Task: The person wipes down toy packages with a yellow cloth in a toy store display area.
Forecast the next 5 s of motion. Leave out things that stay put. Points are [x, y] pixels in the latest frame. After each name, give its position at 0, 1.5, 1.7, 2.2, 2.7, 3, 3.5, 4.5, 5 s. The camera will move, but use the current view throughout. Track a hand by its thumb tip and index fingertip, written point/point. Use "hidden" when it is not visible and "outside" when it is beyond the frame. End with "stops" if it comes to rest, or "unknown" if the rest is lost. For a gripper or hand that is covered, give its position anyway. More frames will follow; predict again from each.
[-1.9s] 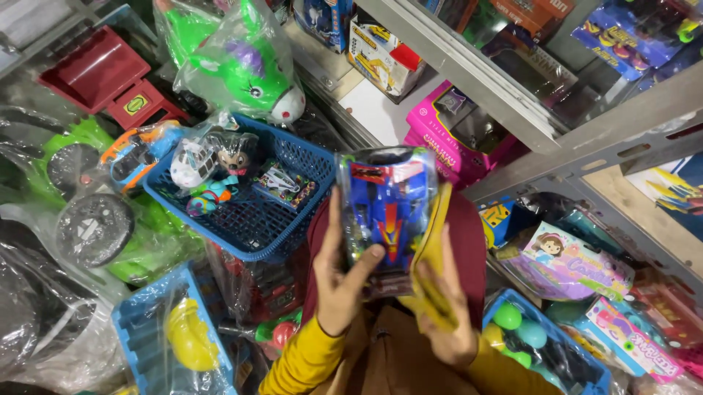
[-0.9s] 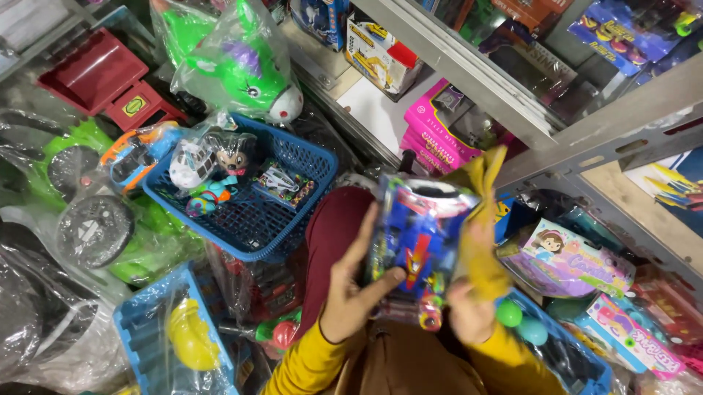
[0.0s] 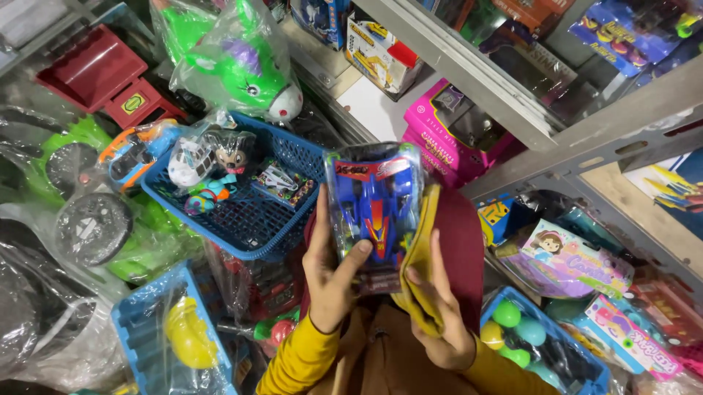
packaged blue toy race car: [375, 216] [381, 212] [403, 214] [401, 254] [387, 231] [390, 236] [381, 235] [365, 225] [393, 246]
yellow cloth: [421, 263] [427, 267] [472, 255] [460, 240] [464, 232] [463, 235] [476, 244] [461, 251] [483, 246]
left hand: [376, 251]/[337, 190] [385, 247]/[344, 191] [397, 253]/[347, 201] [364, 278]/[374, 224] [354, 255]/[331, 197] [351, 260]/[314, 196] [337, 258]/[314, 208] [334, 256]/[306, 209] [351, 266]/[324, 216]
right hand: [420, 303]/[425, 258] [432, 299]/[440, 246] [452, 267]/[469, 238] [466, 260]/[453, 240] [450, 267]/[460, 226] [456, 270]/[467, 220] [498, 261]/[488, 237] [477, 284]/[467, 256] [493, 289]/[478, 251]

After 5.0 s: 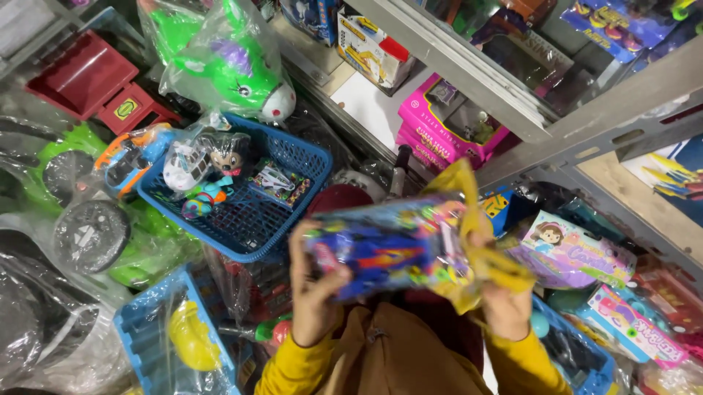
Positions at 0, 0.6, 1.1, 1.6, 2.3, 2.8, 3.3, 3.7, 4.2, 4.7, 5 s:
packaged blue toy race car: [387, 247] [382, 236] [376, 244] [399, 252] [396, 249] [380, 235] [380, 213] [417, 236] [395, 229] [398, 223] [401, 234]
yellow cloth: [479, 244] [473, 243] [464, 252] [490, 219] [488, 230] [472, 241] [465, 249] [492, 228] [450, 253] [455, 250] [458, 233]
left hand: [344, 270]/[315, 220] [346, 269]/[317, 221] [334, 267]/[305, 221] [350, 269]/[325, 223] [348, 269]/[320, 223] [343, 263]/[311, 218] [330, 244]/[308, 207] [392, 284]/[357, 218] [399, 280]/[353, 204] [399, 279]/[358, 198] [399, 288]/[362, 204]
right hand: [489, 287]/[474, 249] [505, 281]/[483, 238] [486, 285]/[464, 246] [502, 274]/[484, 232] [498, 281]/[483, 245] [494, 278]/[481, 239] [496, 293]/[481, 253] [510, 266]/[502, 223] [452, 291]/[448, 243] [466, 293]/[455, 228] [455, 255]/[462, 205]

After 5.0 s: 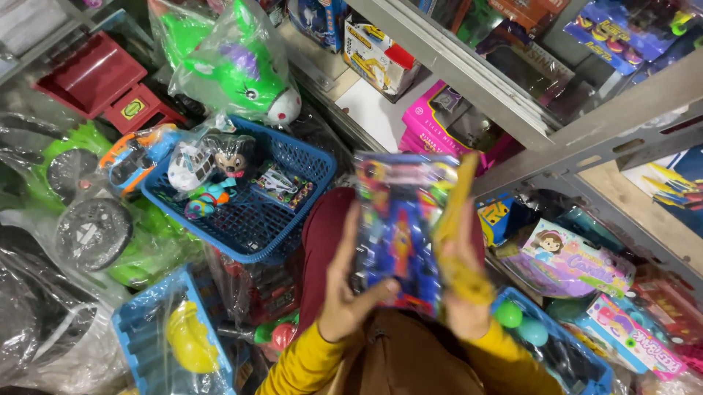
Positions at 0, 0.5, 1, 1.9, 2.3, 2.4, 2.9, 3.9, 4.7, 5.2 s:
packaged blue toy race car: [403, 234] [373, 215] [375, 208] [416, 235] [427, 248] [434, 253] [418, 243] [418, 240] [431, 249] [430, 248]
yellow cloth: [459, 234] [426, 257] [429, 265] [469, 236] [485, 221] [500, 215] [477, 248] [466, 249] [498, 235] [492, 255]
left hand: [401, 287]/[365, 204] [380, 268]/[336, 195] [377, 262]/[330, 191] [407, 284]/[369, 209] [414, 300]/[377, 220] [421, 309]/[389, 227] [410, 303]/[381, 221] [404, 293]/[371, 216] [415, 300]/[379, 218] [417, 305]/[387, 223]
right hand: [456, 255]/[463, 207] [439, 303]/[426, 258] [436, 276]/[440, 247] [464, 269]/[478, 201] [468, 258]/[480, 182] [474, 267]/[493, 189] [488, 300]/[493, 198] [445, 328]/[429, 306] [438, 286]/[458, 215] [474, 300]/[471, 224]

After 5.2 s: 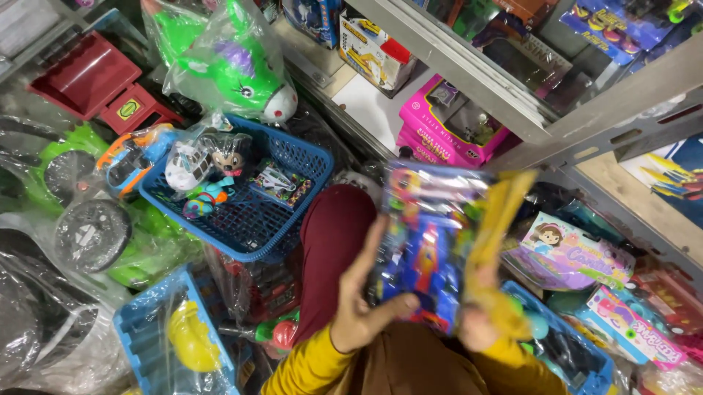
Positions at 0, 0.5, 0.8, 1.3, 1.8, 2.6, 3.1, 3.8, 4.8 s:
packaged blue toy race car: [428, 244] [395, 224] [419, 238] [382, 216] [402, 230] [422, 244] [429, 250] [414, 238] [398, 240]
yellow cloth: [492, 250] [442, 275] [481, 250] [432, 286] [458, 263] [482, 253] [498, 226] [470, 240] [470, 259]
left hand: [416, 301]/[385, 220] [397, 283]/[363, 206] [407, 289]/[376, 211] [388, 275]/[348, 200] [395, 281]/[356, 205] [407, 298]/[377, 216] [411, 300]/[383, 220] [402, 284]/[369, 207] [402, 295]/[390, 226]
right hand: [474, 295]/[470, 219] [450, 312]/[455, 227] [455, 299]/[465, 220] [432, 302]/[442, 228] [443, 304]/[454, 223] [476, 308]/[489, 199] [477, 291]/[472, 208] [456, 307]/[459, 226] [477, 289]/[467, 245]

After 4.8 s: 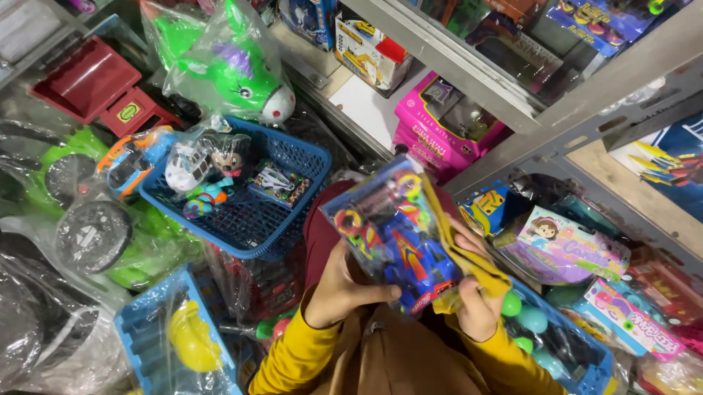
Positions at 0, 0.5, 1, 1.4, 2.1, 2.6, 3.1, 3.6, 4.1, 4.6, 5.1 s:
packaged blue toy race car: [391, 236] [383, 231] [387, 236] [373, 219] [376, 222] [377, 219] [388, 231] [373, 232] [411, 243] [409, 254] [410, 259]
yellow cloth: [462, 252] [464, 244] [478, 217] [459, 249] [457, 249] [467, 234] [480, 235] [459, 267] [502, 222] [496, 225] [494, 215]
left hand: [396, 289]/[384, 222] [371, 256]/[367, 217] [377, 256]/[383, 227] [380, 252]/[377, 228] [379, 247]/[378, 223] [361, 243]/[386, 224] [380, 252]/[385, 228] [359, 246]/[380, 221] [397, 263]/[409, 240] [359, 287]/[367, 245] [367, 263]/[364, 214]
right hand: [470, 282]/[460, 239] [465, 280]/[463, 243] [474, 269]/[486, 225] [472, 287]/[478, 233] [453, 280]/[461, 237] [461, 273]/[472, 231] [465, 261]/[474, 226] [467, 299]/[465, 244] [475, 261]/[515, 223] [481, 261]/[512, 221] [503, 273]/[503, 222]

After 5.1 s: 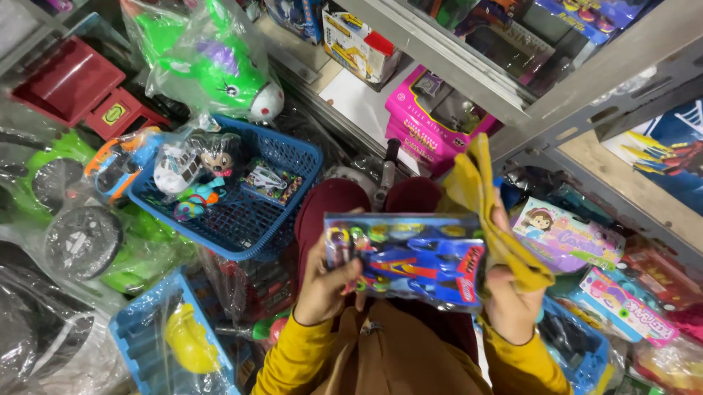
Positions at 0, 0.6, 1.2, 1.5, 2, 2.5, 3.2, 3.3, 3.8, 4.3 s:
packaged blue toy race car: [403, 260] [398, 252] [391, 234] [390, 239] [373, 228] [379, 230] [390, 230] [399, 240] [390, 235] [395, 239]
yellow cloth: [487, 214] [488, 229] [478, 236] [482, 235] [467, 237] [480, 259] [486, 242] [495, 237] [480, 236] [488, 231]
left hand: [361, 266]/[357, 215] [349, 261]/[340, 211] [353, 258]/[334, 207] [352, 261]/[334, 209] [341, 256]/[321, 205] [332, 254]/[320, 200] [344, 248]/[333, 199] [351, 254]/[340, 203] [356, 259]/[338, 208] [359, 257]/[342, 207]
right hand: [497, 273]/[497, 221] [487, 270]/[487, 230] [472, 269]/[476, 227] [470, 264]/[477, 222] [460, 276]/[463, 233] [485, 304]/[481, 243] [490, 287]/[484, 230] [500, 282]/[488, 222] [479, 256]/[481, 220] [479, 251]/[480, 245]

